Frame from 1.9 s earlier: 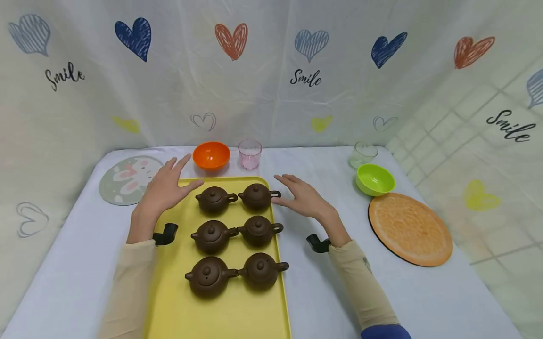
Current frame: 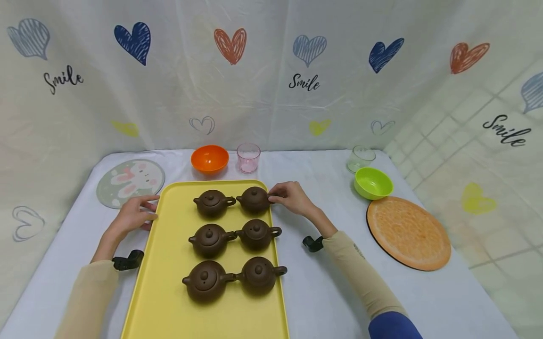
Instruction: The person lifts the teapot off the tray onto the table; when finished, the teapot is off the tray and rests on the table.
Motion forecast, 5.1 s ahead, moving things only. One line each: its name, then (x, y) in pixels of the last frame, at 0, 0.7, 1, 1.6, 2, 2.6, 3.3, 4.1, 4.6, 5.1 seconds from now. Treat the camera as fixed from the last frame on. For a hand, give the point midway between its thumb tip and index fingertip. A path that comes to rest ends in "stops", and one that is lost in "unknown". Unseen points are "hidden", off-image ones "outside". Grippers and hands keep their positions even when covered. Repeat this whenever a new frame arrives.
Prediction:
small brown clay teapot: (255, 200) (254, 200) (254, 200) (283, 186) (316, 182) (328, 189) stops
right hand: (275, 198) (275, 198) (275, 197) (307, 184) (339, 181) (351, 188) (351, 191) (336, 174) (289, 177) (256, 188)

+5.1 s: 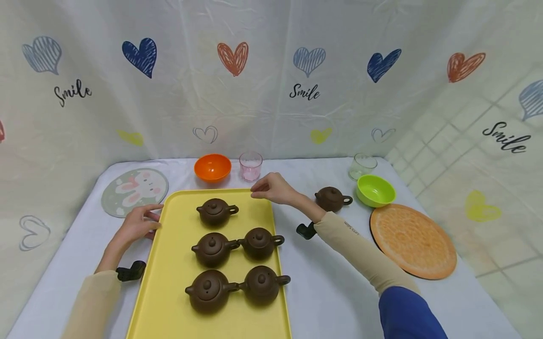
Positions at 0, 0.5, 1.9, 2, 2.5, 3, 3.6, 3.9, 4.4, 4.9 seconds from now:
small flat brown clay teapot: (215, 212) (215, 212) (219, 212) (220, 212) (233, 202) (270, 195) (285, 199) (287, 203) stops
right hand: (258, 195) (243, 203) (238, 209) (240, 208) (257, 199) (292, 192) (308, 197) (309, 200) (310, 201) (303, 192)

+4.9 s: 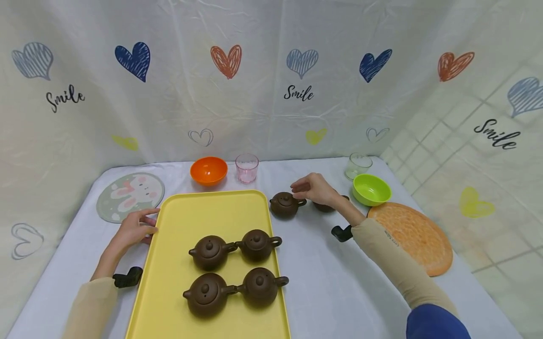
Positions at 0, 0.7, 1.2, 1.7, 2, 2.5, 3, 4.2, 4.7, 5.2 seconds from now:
round brown clay teapot: (256, 245) (256, 245) (256, 245) (257, 246) (257, 246) (257, 245) (285, 229) (336, 228) stops
right hand: (299, 193) (277, 218) (273, 237) (277, 243) (277, 244) (277, 242) (306, 225) (360, 226) (360, 226) (357, 219)

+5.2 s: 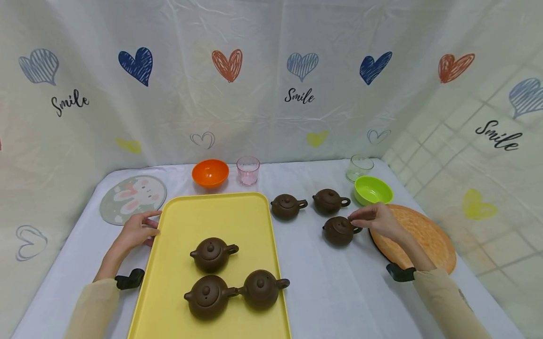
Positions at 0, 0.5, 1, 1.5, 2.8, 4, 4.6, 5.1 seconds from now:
brown clay teapot: (211, 254) (211, 254) (211, 254) (211, 254) (221, 252) (290, 238) stops
right hand: (358, 221) (319, 213) (266, 227) (243, 246) (243, 246) (314, 235) (314, 236) (312, 226)

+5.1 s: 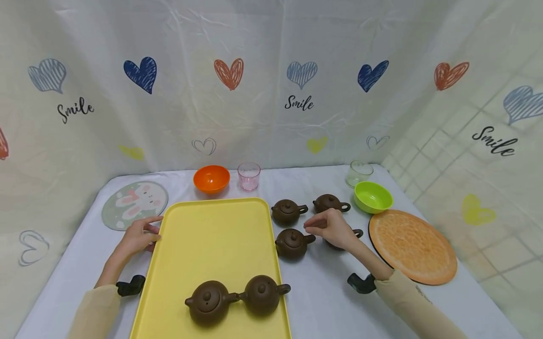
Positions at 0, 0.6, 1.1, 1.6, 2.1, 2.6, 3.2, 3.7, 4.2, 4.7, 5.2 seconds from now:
globe-shaped brown clay teapot: (261, 295) (261, 295) (261, 295) (261, 295) (283, 281) (336, 270) (352, 272) stops
right hand: (313, 230) (290, 269) (287, 289) (285, 293) (306, 275) (361, 266) (377, 268) (374, 264) (327, 249) (262, 277) (229, 300)

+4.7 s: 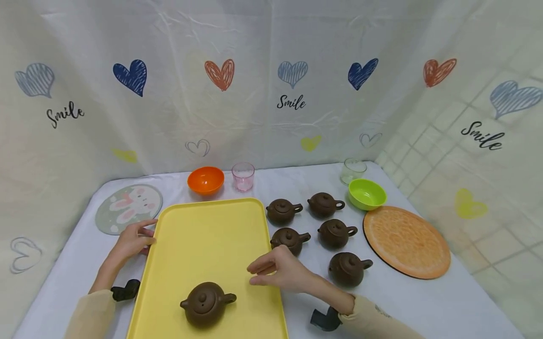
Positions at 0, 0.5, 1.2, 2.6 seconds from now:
large brown clay teapot: (205, 304) (205, 305) (208, 306) (300, 291)
right hand: (257, 277) (225, 301) (230, 300) (325, 286)

